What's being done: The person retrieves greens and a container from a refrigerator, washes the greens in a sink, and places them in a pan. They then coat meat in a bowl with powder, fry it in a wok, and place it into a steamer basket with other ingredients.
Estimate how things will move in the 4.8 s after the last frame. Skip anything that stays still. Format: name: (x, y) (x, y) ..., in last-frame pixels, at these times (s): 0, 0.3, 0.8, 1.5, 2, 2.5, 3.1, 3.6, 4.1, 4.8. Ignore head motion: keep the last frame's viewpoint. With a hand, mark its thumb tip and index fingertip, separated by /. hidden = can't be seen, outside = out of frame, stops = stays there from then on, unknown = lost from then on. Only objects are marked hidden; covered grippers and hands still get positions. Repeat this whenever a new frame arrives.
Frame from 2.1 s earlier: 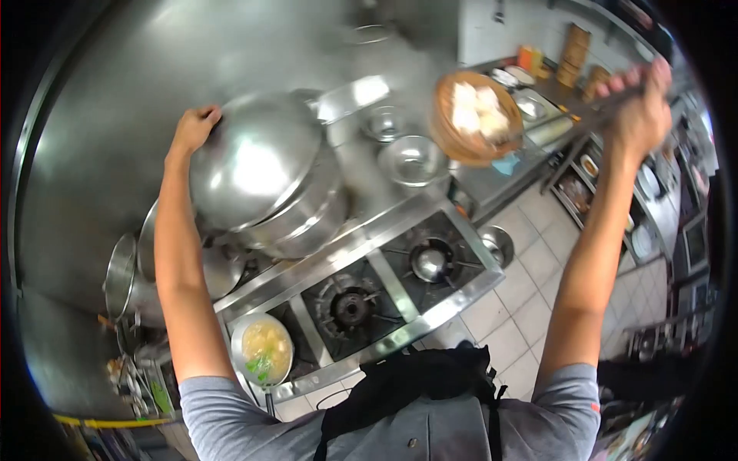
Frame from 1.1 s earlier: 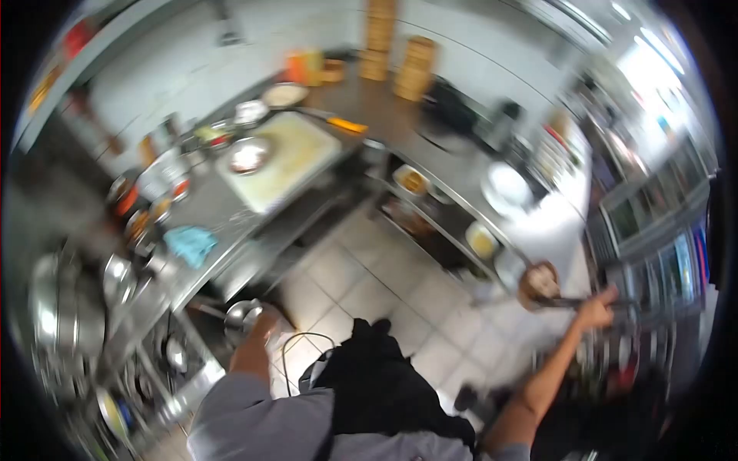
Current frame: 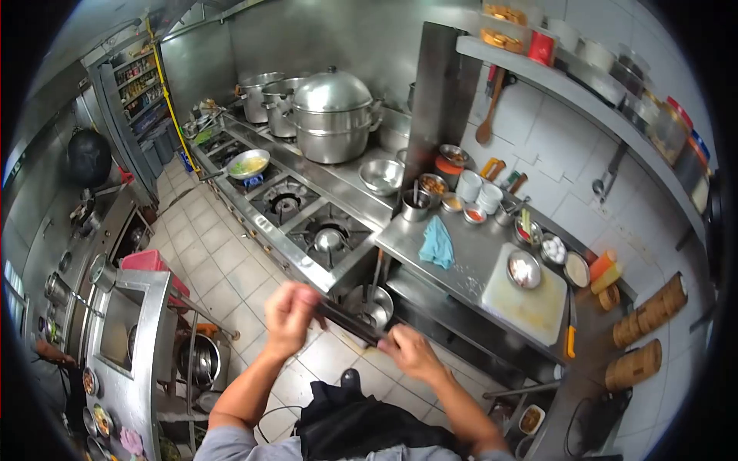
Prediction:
long metal tongs: (346, 320) (404, 56) (433, 117) hidden hidden hidden hidden hidden hidden hidden
steel bowl with white powder: (524, 270) (524, 270) (524, 270) (526, 271) (378, 270) (208, 254) (165, 202) (155, 179) (148, 159) (163, 143)
raw meat pieces: (522, 272) (522, 272) (522, 272) (527, 272) (374, 273) (206, 257) (167, 210) (155, 183) (146, 155) (164, 143)
left hand: (313, 300)/(318, 297) (262, 299)/(260, 290) (314, 336)/(309, 335) (508, 266)/(506, 272) (364, 284)/(361, 280) (205, 273)/(203, 272) (163, 216)/(161, 215) (154, 190)/(152, 190) (146, 166)/(144, 167) (158, 146)/(159, 146)
right hand: (380, 342)/(395, 338) (409, 82)/(413, 92) (428, 160)/(434, 162) (560, 280)/(559, 280) (384, 279)/(378, 276) (210, 269)/(205, 261) (170, 215)/(164, 213) (158, 185)/(157, 184) (149, 154)/(149, 154) (202, 128)/(205, 126)

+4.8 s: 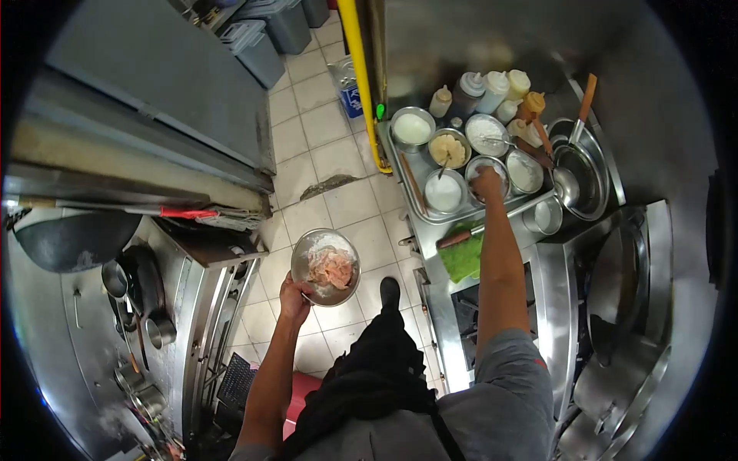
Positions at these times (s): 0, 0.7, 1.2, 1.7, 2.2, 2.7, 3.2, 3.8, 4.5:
steel bowl with white powder: (325, 266) (384, 264) (295, 410) outside outside outside (374, 429) (453, 332) (634, 339)
raw meat pieces: (330, 269) (417, 247) (350, 356) (328, 422) (329, 438) (359, 436) (417, 379) (469, 295) (588, 279)
left hand: (310, 286)/(306, 268) (396, 240)/(402, 232) (340, 342)/(347, 342) (319, 410)/(324, 411) (318, 435)/(323, 436) (355, 429)/(359, 429) (405, 369)/(406, 368) (452, 278)/(456, 272) (585, 280)/(592, 272)
right hand: (471, 181)/(477, 168) (432, 253)/(451, 238) (341, 352)/(363, 354) (317, 414)/(341, 428) (318, 440)/(335, 444) (339, 439)/(348, 438) (404, 388)/(436, 394) (474, 303)/(494, 292) (614, 289)/(624, 270)

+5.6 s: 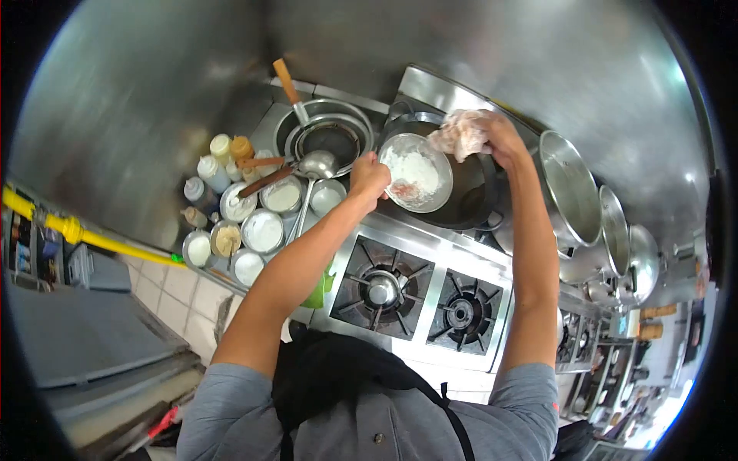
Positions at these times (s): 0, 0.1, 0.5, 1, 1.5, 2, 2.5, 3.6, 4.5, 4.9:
steel bowl with white powder: (415, 173) (391, 174) (322, 192) (345, 207) (387, 221) (406, 210) (418, 282) outside outside outside
raw meat pieces: (460, 134) (463, 137) (424, 170) (429, 174) (431, 173) (431, 173) (431, 173) (431, 173) hidden hidden
left hand: (384, 174)/(383, 169) (363, 181)/(359, 174) (294, 206)/(292, 199) (315, 219)/(314, 206) (362, 231)/(359, 223) (382, 225)/(378, 215) (393, 298)/(395, 284) (371, 336)/(383, 339) (425, 386)/(416, 385) (522, 422)/(519, 420)
right hand: (471, 121)/(465, 118) (470, 122)/(464, 123) (425, 161)/(420, 155) (461, 171)/(462, 158) (383, 245)/(389, 235) (456, 190)/(452, 183) (465, 249)/(473, 243) outside outside outside

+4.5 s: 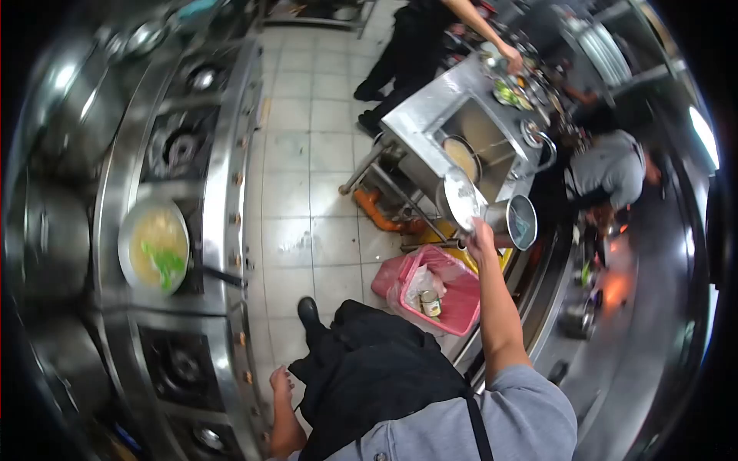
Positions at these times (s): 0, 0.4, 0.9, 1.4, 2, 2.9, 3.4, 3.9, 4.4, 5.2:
steel bowl with white powder: (460, 201) (484, 148) (485, 151) (475, 142) (475, 142) (475, 142) (475, 142) hidden hidden hidden
light blue cloth: (196, 9) (196, 9) (196, 9) (196, 9) (196, 9) (196, 9) (196, 9) (195, 7) (194, 9) outside
left hand: (277, 365)/(282, 366) (303, 202)/(301, 206) (466, 128)/(465, 130) (496, 145)/(495, 156) (479, 151)/(481, 154) (481, 123)/(475, 121) (317, 31)/(311, 34) outside outside outside/(292, 4)
right hand: (473, 219)/(469, 217) (498, 152)/(494, 154) (486, 161)/(489, 164) (490, 148)/(485, 147) (482, 146)/(480, 146) (488, 162)/(488, 163) (510, 184)/(518, 183) (400, 39)/(406, 44) outside outside

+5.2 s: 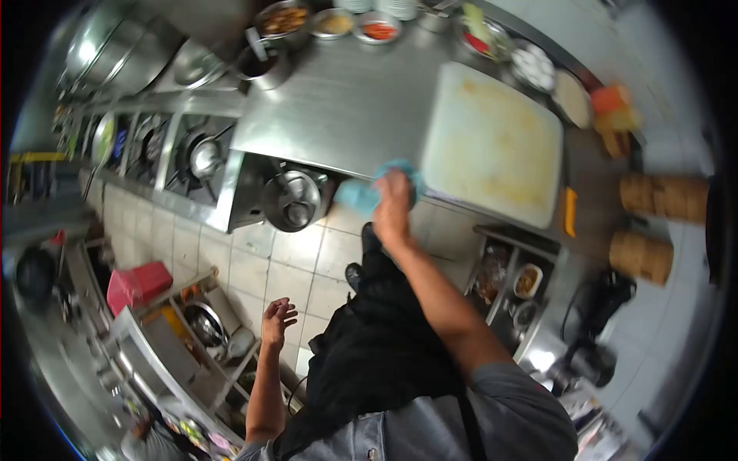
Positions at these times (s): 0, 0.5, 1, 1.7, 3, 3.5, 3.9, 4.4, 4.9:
light blue cloth: (381, 188) (481, 128) (553, 147) (469, 235) (408, 121) (402, 130) stops
orange-handled knife: (568, 187) (568, 187) (568, 187) (566, 194) (522, 106) stops
small plastic bag of brown food: hidden hidden hidden hidden hidden hidden hidden (472, 291) (528, 240)
left hand: (287, 304)/(289, 300) (318, 322)/(317, 319) (478, 238)/(473, 232) (473, 213)/(498, 217) (437, 140)/(426, 105) (530, 239)/(540, 231) (428, 258)/(433, 249) (417, 284)/(413, 282) (533, 208)/(539, 228)
right hand: (389, 194)/(380, 183) (466, 111)/(468, 110) (561, 175)/(561, 161) (560, 201)/(556, 209) (551, 132)/(547, 114) (510, 297)/(517, 292) (470, 292)/(476, 290) (470, 292)/(475, 291) (607, 286)/(609, 284)

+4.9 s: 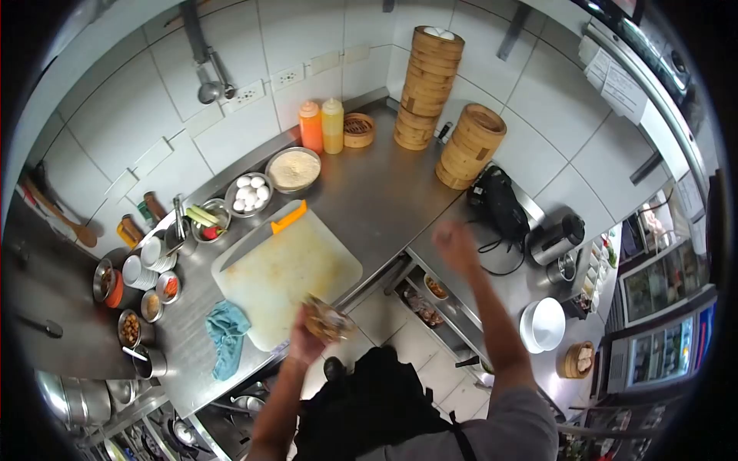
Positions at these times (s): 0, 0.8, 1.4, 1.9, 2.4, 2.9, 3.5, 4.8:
orange-handled knife: (268, 230) (268, 230) (268, 230) (268, 230) (268, 230) (333, 228) (332, 261) (288, 222)
small plastic bag of brown food: (326, 320) (236, 323) (219, 438) (162, 360) (196, 296) (269, 229) (287, 228) (272, 282)
bamboo steamer basket: (482, 123) (296, 242) (276, 284) stops
small white dish: (152, 250) (152, 250) (147, 255) (154, 254) (279, 283) stops
left hand: (301, 305)/(325, 304) (227, 326)/(221, 322) (217, 434)/(216, 439) (161, 370)/(158, 362) (191, 302)/(186, 298) (256, 227)/(254, 223) (278, 213)/(275, 221) (263, 293)/(258, 284)
right hand: (438, 238)/(440, 233) (309, 274)/(310, 265) (143, 266)/(149, 265) (146, 261)/(146, 257) (290, 268)/(285, 264) (344, 231)/(344, 230) (348, 262)/(350, 272) (280, 271)/(280, 271)

